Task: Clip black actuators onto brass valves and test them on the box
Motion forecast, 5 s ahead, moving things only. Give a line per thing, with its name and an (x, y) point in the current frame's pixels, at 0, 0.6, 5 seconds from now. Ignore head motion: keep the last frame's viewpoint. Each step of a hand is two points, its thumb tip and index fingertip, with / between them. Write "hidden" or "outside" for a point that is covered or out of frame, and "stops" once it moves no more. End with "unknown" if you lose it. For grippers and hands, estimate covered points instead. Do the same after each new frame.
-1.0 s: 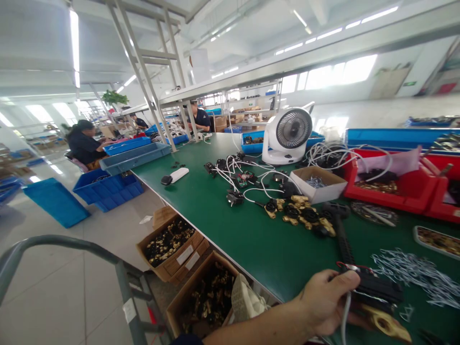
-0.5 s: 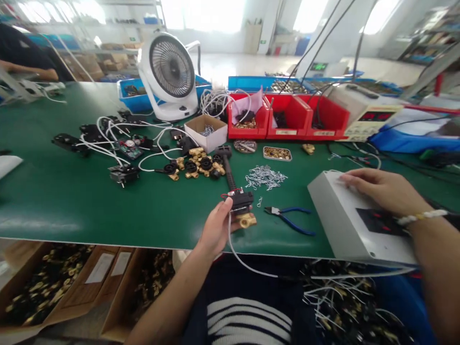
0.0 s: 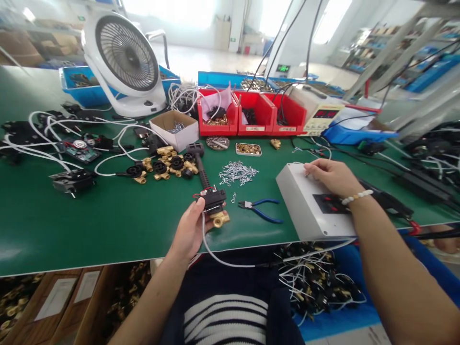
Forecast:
black actuator with brass valve: (214, 205) (232, 216) (201, 208)
left hand: (207, 196)/(213, 196) (215, 201)/(225, 198) (176, 200)/(172, 200)
right hand: (297, 161)/(306, 174) (299, 163)/(307, 175) (308, 158)/(308, 175)

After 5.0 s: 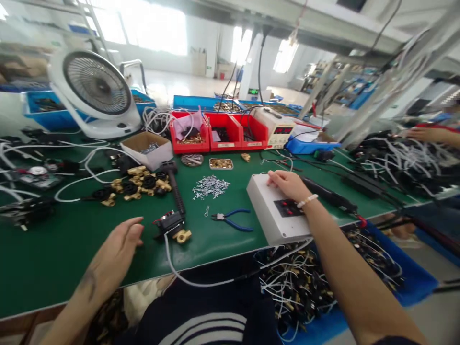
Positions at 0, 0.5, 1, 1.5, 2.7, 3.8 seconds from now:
black actuator with brass valve: (173, 226) (191, 225) (199, 235) (200, 216) (184, 222) (150, 253)
left hand: (144, 221)/(143, 221) (185, 219)/(180, 215) (202, 237)/(192, 219) (188, 209)/(196, 205) (155, 207)/(186, 211) (165, 214)/(176, 232)
right hand: (265, 172)/(269, 186) (262, 177)/(267, 185) (262, 182)/(267, 185) (261, 183)/(267, 185) stops

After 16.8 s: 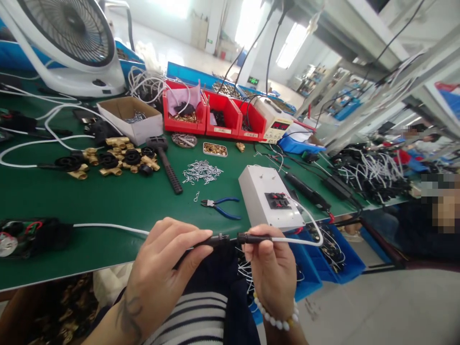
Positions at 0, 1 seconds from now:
black actuator with white cable: (36, 238) (23, 238)
right hand: (267, 240)/(254, 234) (250, 243)/(236, 239)

